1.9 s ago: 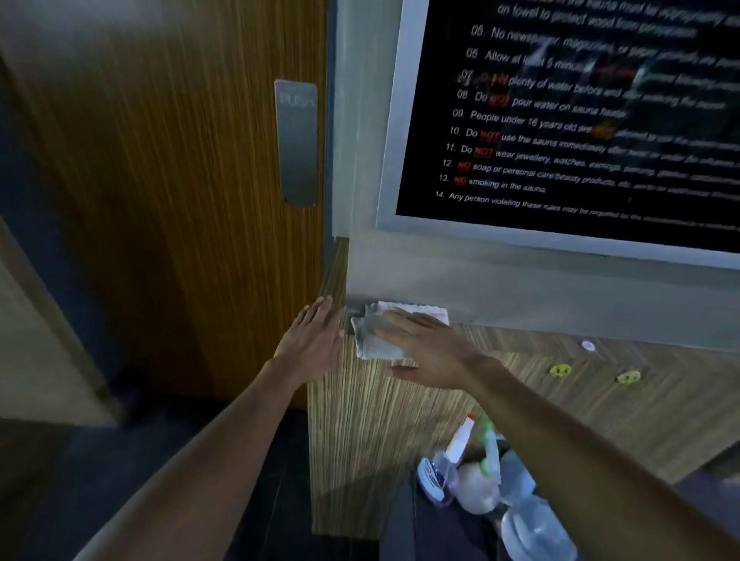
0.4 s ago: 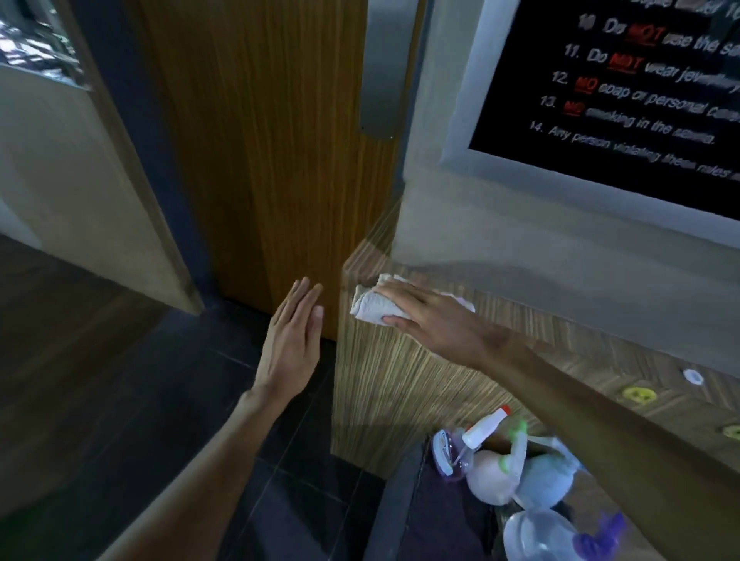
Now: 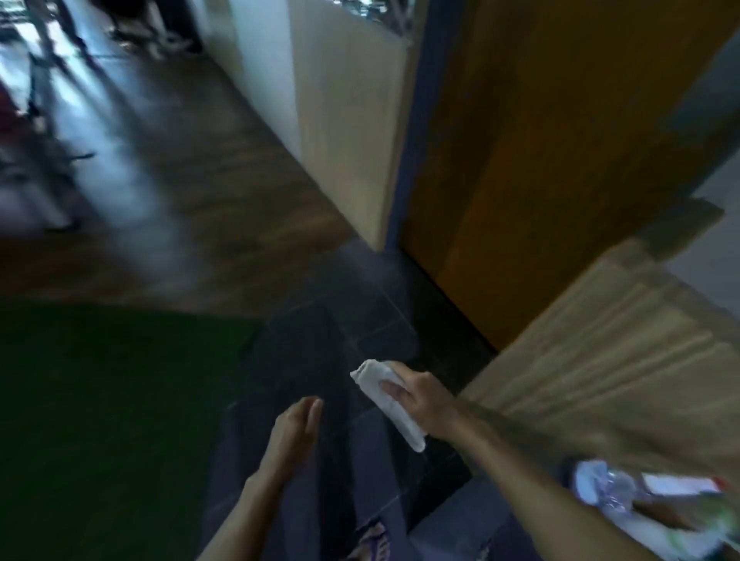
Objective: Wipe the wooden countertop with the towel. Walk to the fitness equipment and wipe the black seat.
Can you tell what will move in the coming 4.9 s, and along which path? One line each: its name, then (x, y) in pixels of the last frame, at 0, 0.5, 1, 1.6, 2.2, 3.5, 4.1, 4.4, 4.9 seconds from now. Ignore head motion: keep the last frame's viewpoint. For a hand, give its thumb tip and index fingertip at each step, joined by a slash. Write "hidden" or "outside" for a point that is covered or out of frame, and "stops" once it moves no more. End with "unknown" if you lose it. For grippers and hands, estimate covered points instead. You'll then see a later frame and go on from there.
white folded towel: (388, 401) outside outside outside hidden hidden hidden hidden hidden
left hand: (318, 407)/(324, 410) outside outside unknown
right hand: (379, 383)/(373, 370) outside outside unknown

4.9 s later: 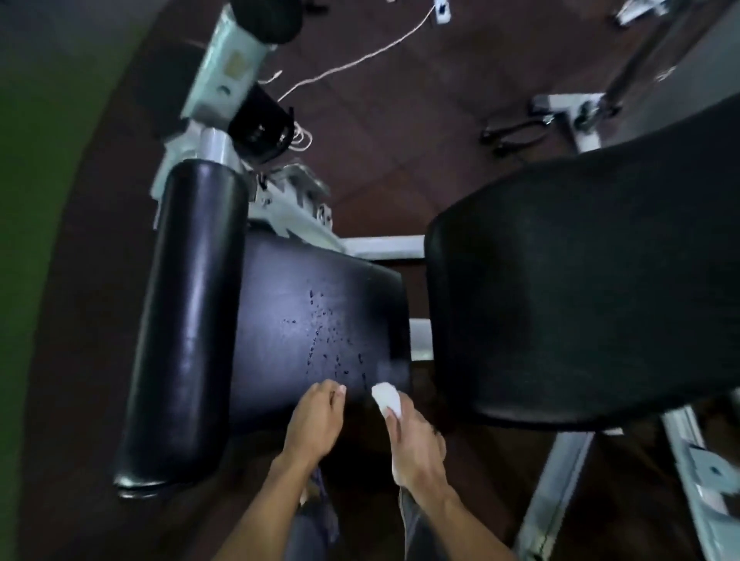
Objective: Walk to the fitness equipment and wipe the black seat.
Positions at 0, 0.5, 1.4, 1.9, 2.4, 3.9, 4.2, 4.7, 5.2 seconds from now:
white folded towel: (391, 416) (369, 350) (371, 364) (350, 312) (372, 278) (336, 304) (360, 371) (328, 337) (327, 339)
left hand: (340, 386)/(342, 393) (307, 343)/(302, 330) (297, 337)/(286, 315) (297, 336)/(287, 314) (296, 337)/(287, 315) (296, 337)/(286, 314) (294, 337)/(286, 315) (295, 336)/(286, 314) (347, 342)/(341, 318)
right hand: (391, 405)/(395, 386) (353, 349)/(371, 329) (356, 377)/(365, 354) (329, 310)/(339, 292) (358, 258)/(370, 254) (316, 304)/(329, 287) (348, 376)/(356, 350) (310, 341)/(321, 317) (360, 347)/(370, 324)

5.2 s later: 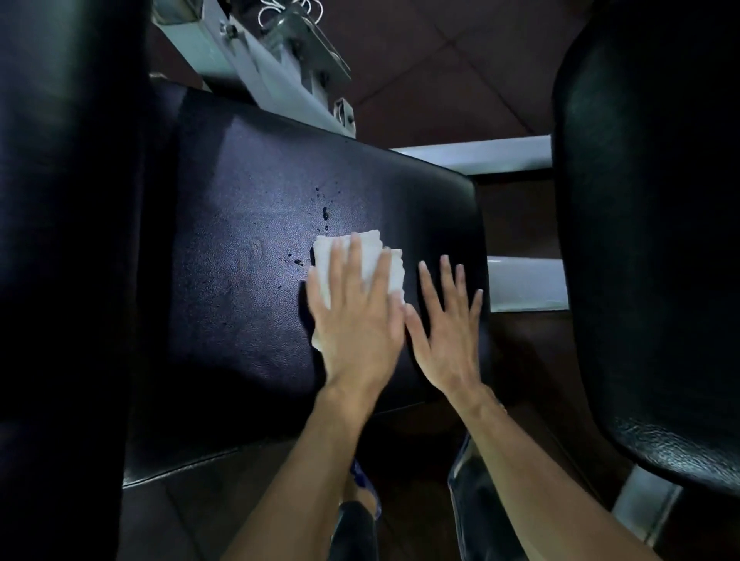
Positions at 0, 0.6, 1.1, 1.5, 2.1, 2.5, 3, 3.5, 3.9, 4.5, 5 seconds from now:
white folded towel: (357, 290) (248, 266) (300, 311) (307, 153) (246, 291) (329, 222) (279, 202) (387, 293) (387, 295) (396, 316) (445, 198)
left hand: (392, 295)/(380, 254) (293, 261)/(272, 238) (338, 317)/(322, 291) (353, 152)/(339, 138) (281, 269)/(268, 262) (370, 234)/(357, 220) (321, 186)/(301, 182) (430, 299)/(414, 281) (304, 269)/(288, 232) stops
right hand: (412, 302)/(426, 264) (416, 302)/(428, 264) (418, 303)/(428, 265) (417, 305)/(428, 268) (419, 306)/(428, 270) (419, 308)/(429, 268) (418, 306)/(428, 268) (465, 305)/(470, 278) (377, 265)/(399, 243) (362, 312)/(387, 281) (439, 166)/(456, 167)

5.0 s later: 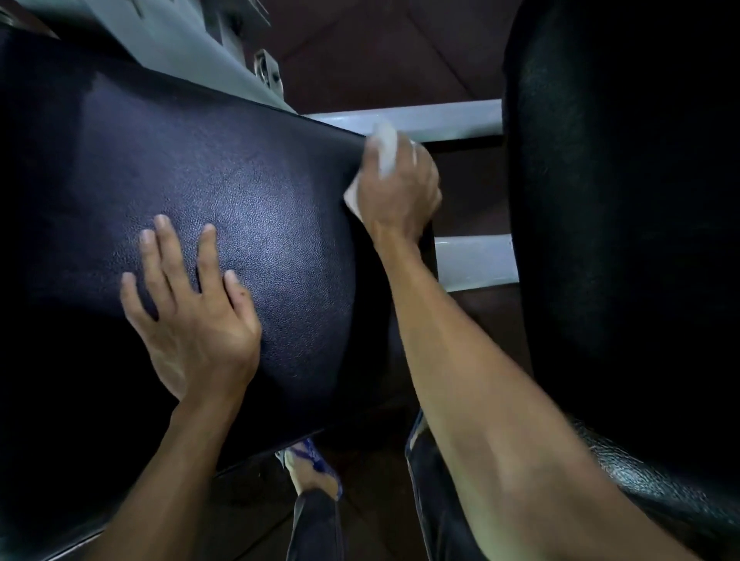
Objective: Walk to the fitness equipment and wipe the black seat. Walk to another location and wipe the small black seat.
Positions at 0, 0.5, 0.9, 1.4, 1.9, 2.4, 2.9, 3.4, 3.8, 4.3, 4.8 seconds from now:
white folded towel: (387, 179) (393, 285) (328, 268) (348, 304) (357, 304) outside outside outside outside outside outside
left hand: (220, 274)/(195, 231) (220, 274)/(194, 229) (221, 275)/(193, 229) (223, 277)/(194, 232) (227, 281)/(199, 236) outside outside outside outside outside outside
right hand: (378, 142)/(398, 142) (373, 276)/(387, 241) (305, 274)/(317, 230) (298, 339)/(331, 271) (339, 324)/(341, 282) outside outside outside outside outside outside

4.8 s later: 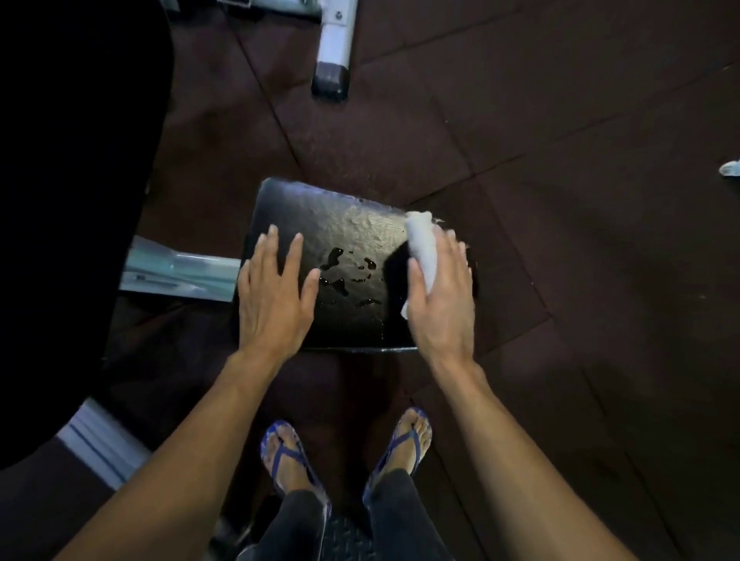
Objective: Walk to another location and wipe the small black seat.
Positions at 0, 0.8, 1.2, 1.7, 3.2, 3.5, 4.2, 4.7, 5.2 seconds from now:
white folded towel: (422, 261) (380, 292) (393, 243) (417, 246) (360, 281) (280, 259) (295, 262) (317, 272) (344, 299)
left hand: (312, 271)/(293, 236) (310, 267)/(292, 229) (308, 267)/(292, 229) (309, 267)/(294, 230) (394, 284)/(372, 244) (314, 265)/(297, 229) (318, 262)/(309, 234) (335, 277)/(330, 246) (360, 308)/(360, 276)
right hand: (415, 258)/(438, 227) (347, 319)/(357, 279) (350, 242)/(374, 210) (377, 241)/(400, 211) (433, 262)/(444, 232) stops

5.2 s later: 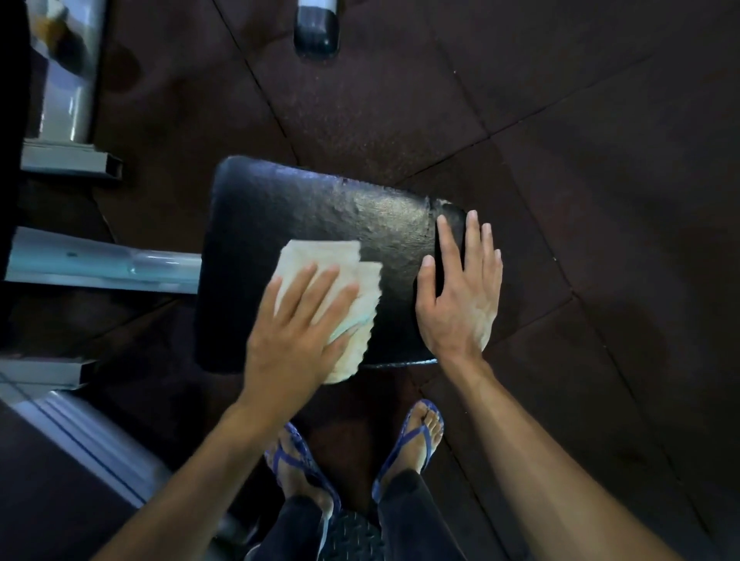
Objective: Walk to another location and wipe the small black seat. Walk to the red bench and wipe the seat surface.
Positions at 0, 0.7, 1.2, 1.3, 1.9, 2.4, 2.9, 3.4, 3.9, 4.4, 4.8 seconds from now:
white folded towel: (326, 310) (376, 272) (378, 282) (397, 294) (392, 277) (393, 277) (403, 265) outside outside outside outside
left hand: (347, 321)/(346, 281) (399, 281)/(384, 228) (287, 270)/(279, 226) (288, 269)/(280, 225) (288, 268)/(279, 225) (287, 269)/(277, 227) (292, 274)/(282, 230) outside outside outside outside
right hand: (434, 257)/(450, 218) (475, 242)/(482, 211) (335, 297)/(358, 249) (367, 317)/(378, 268) (356, 308)/(365, 251) (336, 311)/(364, 250) (377, 290)/(384, 250) outside outside unknown

